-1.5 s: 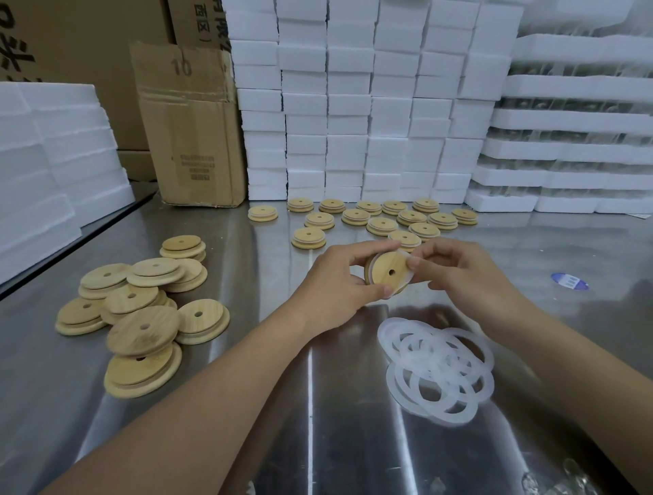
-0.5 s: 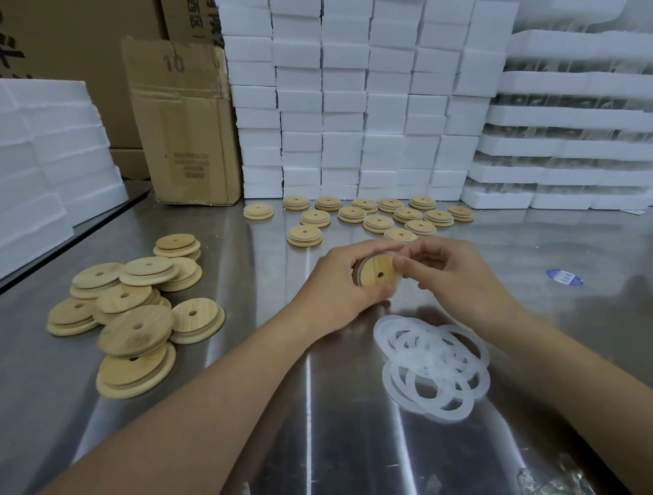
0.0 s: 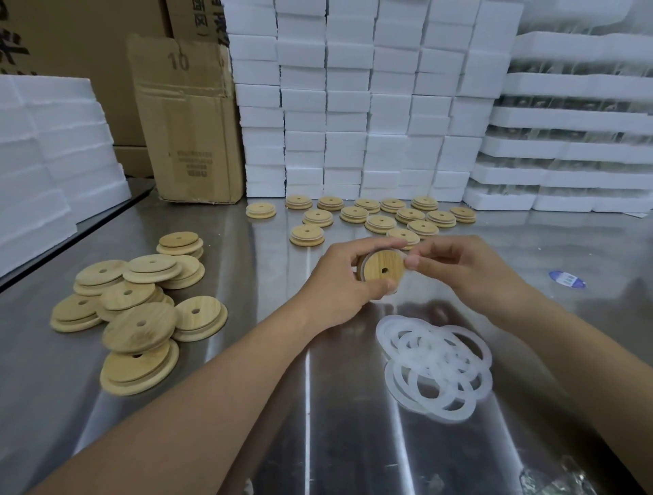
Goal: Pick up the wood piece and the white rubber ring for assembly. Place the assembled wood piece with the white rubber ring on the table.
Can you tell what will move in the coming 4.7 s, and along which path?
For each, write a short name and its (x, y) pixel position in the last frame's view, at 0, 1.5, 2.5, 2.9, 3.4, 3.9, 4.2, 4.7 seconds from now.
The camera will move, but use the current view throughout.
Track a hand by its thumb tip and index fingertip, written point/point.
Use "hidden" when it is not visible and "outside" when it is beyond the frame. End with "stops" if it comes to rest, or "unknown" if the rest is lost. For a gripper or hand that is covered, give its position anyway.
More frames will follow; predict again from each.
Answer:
round wooden lid with hole: (383, 269) (371, 259) (385, 277) (381, 283) (362, 254) (350, 225) stops
white rubber ring: (382, 268) (370, 260) (385, 280) (381, 285) (362, 255) hidden hidden hidden
left hand: (394, 283)/(406, 237) (384, 263)/(388, 233) (377, 270)/(365, 268) (398, 298)/(382, 265) (337, 254)/(349, 231) (317, 260)/(328, 243) (317, 276)/(301, 270) (355, 294)/(353, 269)
right hand: (407, 258)/(403, 264) (388, 267)/(391, 278) (396, 271)/(409, 266) (389, 284)/(402, 285) (382, 297)/(374, 264) (389, 289)/(380, 288) (398, 305)/(392, 303) (397, 306)/(389, 301)

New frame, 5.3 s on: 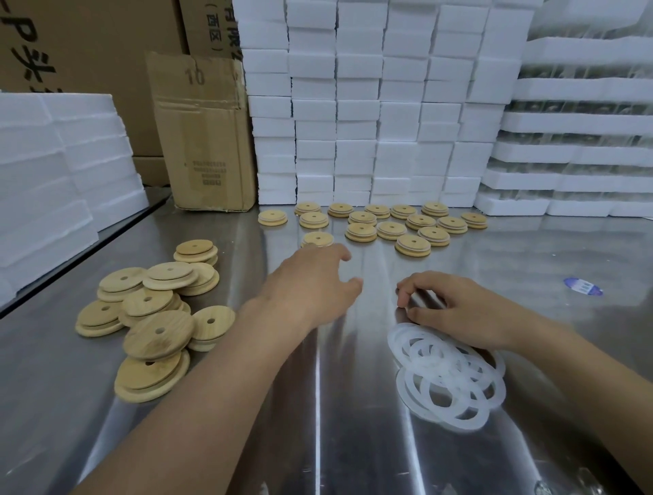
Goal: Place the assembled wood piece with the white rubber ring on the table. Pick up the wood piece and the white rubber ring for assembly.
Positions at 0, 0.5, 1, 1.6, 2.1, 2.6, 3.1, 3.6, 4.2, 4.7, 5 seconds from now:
round wooden lid with hole: (212, 326) (252, 292) (340, 294) (381, 275) (381, 277) (403, 288) (399, 286) (398, 286) (400, 288) (395, 288) (393, 288)
white rubber ring: hidden hidden hidden (406, 340) (403, 324) (401, 285) (398, 282) (398, 285) (400, 288) (394, 287) (392, 285)
left hand: (363, 277)/(352, 251) (370, 286)/(362, 253) (342, 297)/(343, 268) (383, 291)/(370, 256) (379, 271)/(373, 252) (400, 274)/(407, 259) (400, 265)/(410, 260) (396, 268)/(397, 266) (398, 273)/(395, 268) (387, 273)/(379, 271) (383, 274)/(375, 271)
right hand: (407, 309)/(401, 307) (407, 309)/(400, 308) (400, 313)/(399, 313) (400, 326)/(401, 323) (399, 309)/(406, 311) (409, 267)/(414, 269) (409, 264)/(412, 267) (410, 268)/(414, 271) (414, 273)/(420, 279) (410, 277)/(418, 285) (409, 276)/(417, 284)

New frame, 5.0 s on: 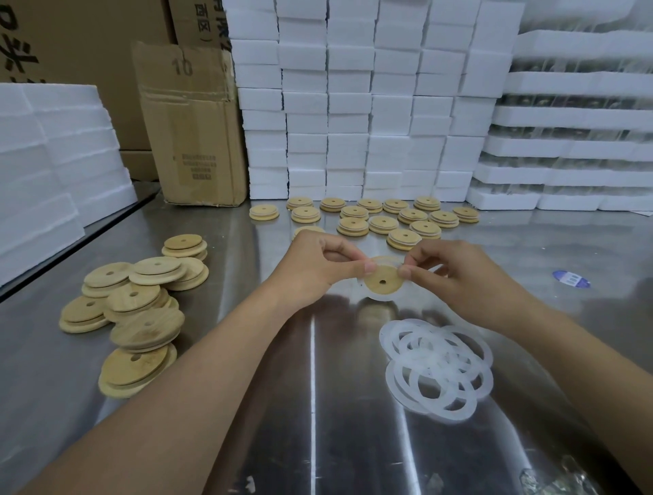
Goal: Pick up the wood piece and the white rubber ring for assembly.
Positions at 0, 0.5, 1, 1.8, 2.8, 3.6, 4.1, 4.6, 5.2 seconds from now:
round wooden lid with hole: (383, 281) (379, 278) (380, 277) (386, 276) (382, 279) (375, 254) (376, 277) stops
white rubber ring: (383, 279) (380, 273) (380, 274) (385, 273) (384, 278) (377, 254) (376, 277) stops
left hand: (373, 267)/(365, 265) (365, 271)/(356, 267) (369, 274)/(359, 260) (379, 281)/(375, 266) (383, 290)/(395, 249) (377, 261)/(377, 225) (391, 280)/(397, 241) (387, 278)/(391, 246) (387, 278)/(389, 250)
right hand: (399, 270)/(407, 277) (400, 274)/(407, 282) (398, 274)/(404, 280) (398, 275)/(405, 287) (402, 270)/(403, 276) (399, 258)/(399, 270) (398, 266)/(399, 278) (395, 268)/(401, 282) (389, 279)/(397, 290)

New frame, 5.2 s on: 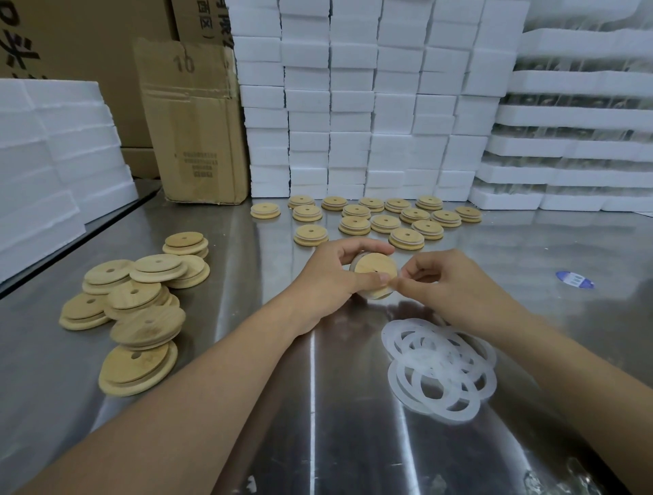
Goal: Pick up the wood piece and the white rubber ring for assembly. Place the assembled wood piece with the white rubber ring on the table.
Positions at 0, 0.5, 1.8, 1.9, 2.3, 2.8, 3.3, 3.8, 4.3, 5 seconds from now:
round wooden lid with hole: (374, 275) (368, 266) (380, 283) (378, 282) (386, 283) (390, 285) (372, 234) stops
white rubber ring: (374, 276) (369, 269) (380, 286) (378, 285) (386, 285) (389, 288) (372, 237) stops
round wooden lid with hole: (158, 266) (158, 266) (158, 266) (158, 266) (158, 266) (158, 266) (158, 266) (192, 269) (258, 272) (365, 277)
left hand: (390, 277)/(392, 249) (383, 266)/(385, 241) (394, 292)/(398, 258) (391, 292)/(395, 255) (393, 289)/(396, 263) (370, 273)/(390, 253) (343, 254)/(361, 241) (270, 259)/(272, 238) (335, 272)/(339, 249) (383, 283)/(373, 259)
right hand: (391, 278)/(400, 289) (389, 270)/(390, 284) (392, 283)/(399, 267) (390, 288)/(393, 270) (389, 299)/(393, 279) (389, 296)/(393, 291) (403, 290)/(392, 262) (399, 291)/(392, 266) (392, 311)/(385, 311) (411, 309)/(407, 309)

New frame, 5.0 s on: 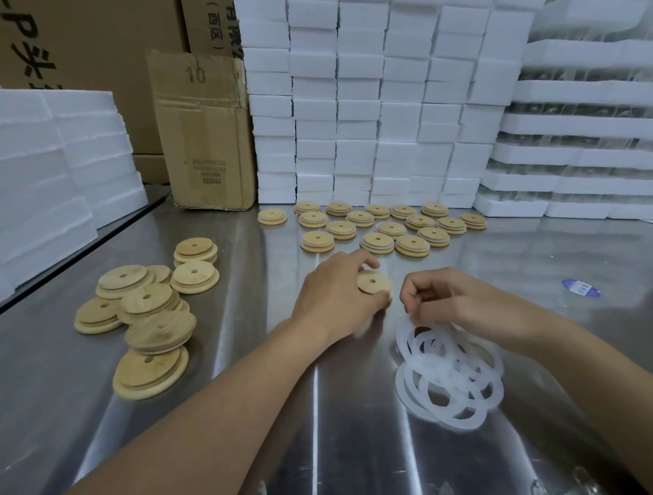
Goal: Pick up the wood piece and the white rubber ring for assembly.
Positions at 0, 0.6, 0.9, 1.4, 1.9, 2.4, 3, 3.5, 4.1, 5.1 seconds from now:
round wooden lid with hole: (372, 285) (386, 278) (388, 272) (385, 271) (362, 269) (372, 277) stops
white rubber ring: (418, 334) (406, 290) (395, 274) (380, 277) (359, 271) (366, 276) stops
left hand: (389, 290)/(380, 266) (383, 281)/(396, 254) (413, 268)/(406, 247) (375, 263)/(393, 242) (353, 254)/(370, 248) (364, 264)/(367, 250) (360, 266)/(363, 257) (361, 264)/(358, 260) (356, 265)/(351, 264) (361, 268)/(359, 255)
right hand: (417, 317)/(413, 317) (408, 274)/(411, 275) (403, 268)/(411, 273) (394, 272)/(397, 275) (373, 257)/(376, 264) (382, 260)/(386, 266) (383, 265)/(385, 270) (383, 264)/(385, 268) (386, 263)/(388, 270) (389, 262)/(391, 268)

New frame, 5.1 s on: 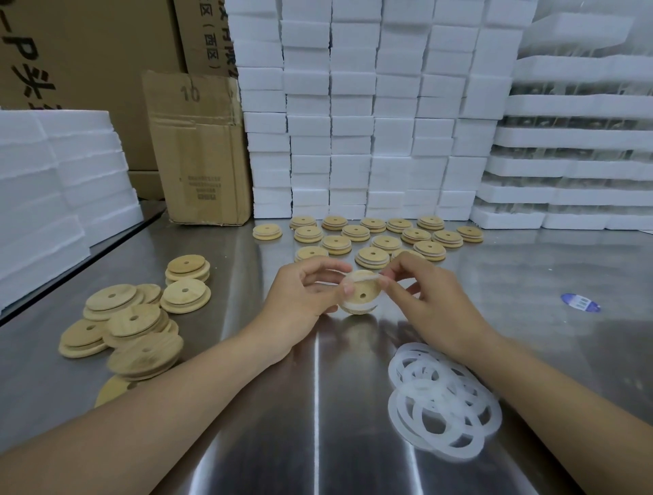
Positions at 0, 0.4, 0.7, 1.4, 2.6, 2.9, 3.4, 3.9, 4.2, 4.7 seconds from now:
round wooden lid with hole: (360, 293) (359, 292) (358, 291) (362, 300) (352, 303) (353, 297) (345, 292) (351, 296) (345, 292) (345, 296)
white rubber ring: (361, 290) (359, 289) (359, 289) (362, 300) (355, 302) (355, 297) (347, 292) (352, 296) (346, 292) (347, 297)
left hand: (354, 285)/(351, 272) (350, 283)/(351, 267) (350, 282)/(352, 264) (369, 308)/(369, 279) (371, 288)/(367, 286) (364, 286)/(364, 282) (353, 280)/(355, 277) (362, 280)/(367, 279) (353, 272)/(362, 272) (355, 276)/(363, 269)
right hand: (382, 279)/(384, 285) (382, 285)/(385, 292) (380, 290)/(384, 303) (374, 284)/(377, 288) (369, 290)/(373, 294) (377, 287)/(381, 293) (368, 291)/(372, 304) (374, 289)/(377, 298) (369, 286)/(373, 297) (367, 291)/(374, 312)

